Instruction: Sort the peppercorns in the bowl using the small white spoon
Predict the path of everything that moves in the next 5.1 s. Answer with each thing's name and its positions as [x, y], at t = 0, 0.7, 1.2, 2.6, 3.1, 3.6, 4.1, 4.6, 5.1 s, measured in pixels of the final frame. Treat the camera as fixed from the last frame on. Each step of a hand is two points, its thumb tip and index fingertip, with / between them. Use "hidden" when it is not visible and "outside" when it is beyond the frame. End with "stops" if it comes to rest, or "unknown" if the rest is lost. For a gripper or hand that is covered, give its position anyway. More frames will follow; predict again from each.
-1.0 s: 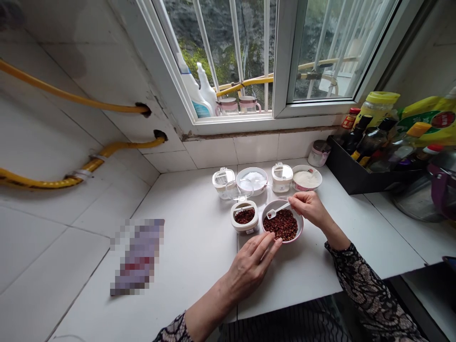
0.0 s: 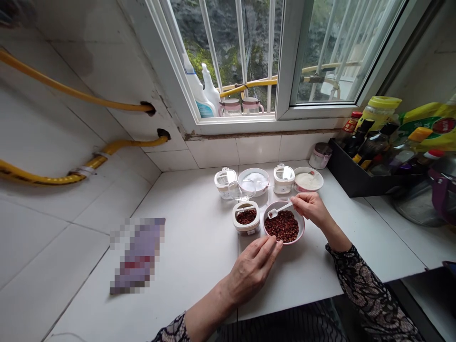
small white spoon: [280, 210] [274, 203] [278, 216] [277, 219] [277, 218] [279, 214] [263, 210] [283, 203] [283, 214]
right hand: [288, 197]/[297, 211] [290, 198]/[292, 212] [285, 206]/[301, 216] [286, 208]/[301, 218] [284, 208]/[298, 220] [288, 203]/[303, 214] [278, 205]/[283, 219] [295, 195]/[296, 205] [286, 204]/[292, 215]

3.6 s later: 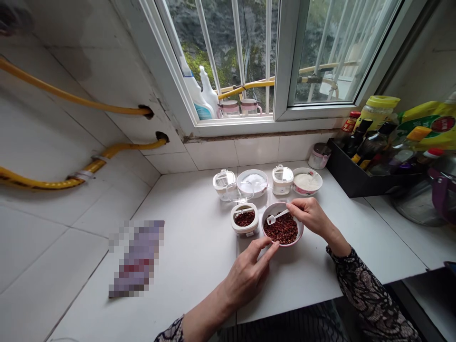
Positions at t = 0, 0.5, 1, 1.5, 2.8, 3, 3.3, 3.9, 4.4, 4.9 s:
small white spoon: [278, 216] [261, 212] [281, 205] [282, 215] [292, 226] [290, 229] [275, 231] [274, 232] [274, 235] [254, 244]
pink bowl of peppercorns: [282, 226] [282, 226] [282, 226] [282, 226] [282, 226] [282, 226] [283, 224] [281, 239] [267, 264] [259, 259]
white flip-lid spice jar with peppercorns: [244, 220] [244, 220] [244, 220] [244, 220] [244, 220] [244, 220] [244, 220] [248, 215] [263, 211] [262, 211]
left hand: [262, 258]/[280, 243] [262, 257]/[281, 242] [263, 257]/[281, 244] [263, 260]/[283, 242] [289, 227]/[295, 231] [288, 229]/[292, 234] [275, 238]/[281, 235] [269, 237]/[271, 233] [273, 232]/[278, 231] [247, 246]/[251, 248]
right hand: [286, 204]/[301, 216] [276, 206]/[281, 220] [293, 196]/[294, 206] [284, 205]/[291, 217] [291, 225]/[294, 232] [297, 210]/[297, 212] [294, 213]/[290, 215] [297, 237]/[283, 227] [277, 254]/[269, 246] [271, 222]/[263, 194]

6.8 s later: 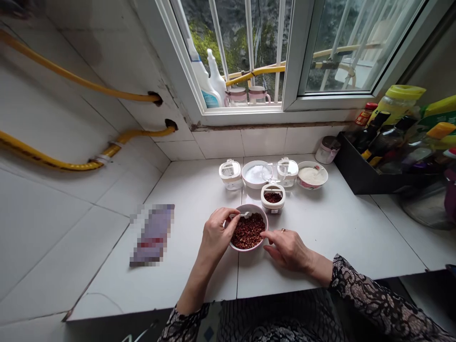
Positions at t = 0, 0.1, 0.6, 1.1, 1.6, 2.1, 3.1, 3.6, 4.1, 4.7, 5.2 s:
small white spoon: [244, 216] [242, 214] [248, 217] [245, 224] [241, 224] [242, 222] [251, 227] [243, 227] [249, 225] [240, 227] [240, 226]
left hand: [237, 214]/[239, 216] [235, 216]/[239, 217] [238, 216]/[235, 228] [234, 221]/[237, 226] [230, 222]/[237, 225] [231, 222]/[238, 222] [239, 228]/[249, 232] [231, 229]/[233, 234] [239, 232]/[244, 232] [228, 234]/[235, 233] [228, 234]/[237, 232]

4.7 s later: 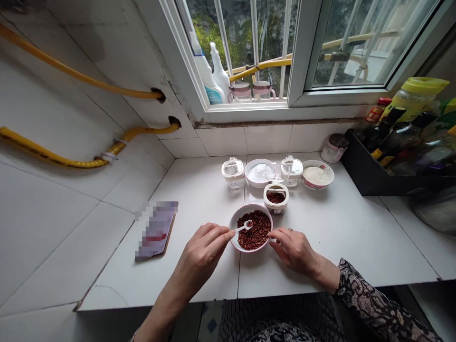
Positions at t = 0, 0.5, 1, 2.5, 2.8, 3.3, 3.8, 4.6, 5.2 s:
small white spoon: [243, 227] [243, 227] [246, 223] [259, 197] [268, 200] [249, 217] [250, 220] [254, 222] [250, 221]
left hand: [230, 234]/[238, 233] [231, 234]/[240, 233] [230, 230]/[237, 231] [245, 202]/[251, 203] [261, 212]/[273, 205] [238, 221]/[242, 223] [236, 224]/[241, 224] [243, 225]/[248, 226] [234, 227]/[239, 226]

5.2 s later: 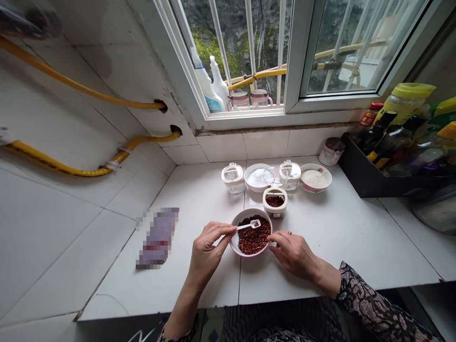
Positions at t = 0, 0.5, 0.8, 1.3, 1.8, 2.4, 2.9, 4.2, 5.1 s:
small white spoon: [249, 225] [260, 200] [266, 203] [249, 226] stops
left hand: [234, 231]/[238, 230] [249, 205]/[256, 204] [256, 214]/[268, 208] [238, 229]/[244, 230] [235, 229]/[241, 229] [234, 231]/[241, 230] [234, 230]/[239, 229] [237, 228]/[245, 227] [235, 230]/[241, 229]

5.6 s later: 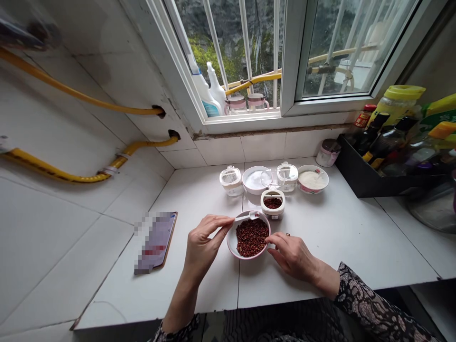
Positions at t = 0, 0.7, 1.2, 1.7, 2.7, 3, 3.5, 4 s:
small white spoon: [247, 218] [252, 205] [246, 226] [252, 228] [258, 200] [266, 203] [244, 224] [249, 226]
left hand: [231, 224]/[235, 222] [239, 216]/[248, 212] [233, 232]/[241, 230] [240, 233]/[249, 232] [246, 209]/[253, 206] [253, 212]/[264, 208] [230, 230]/[239, 228] [234, 232]/[241, 230]

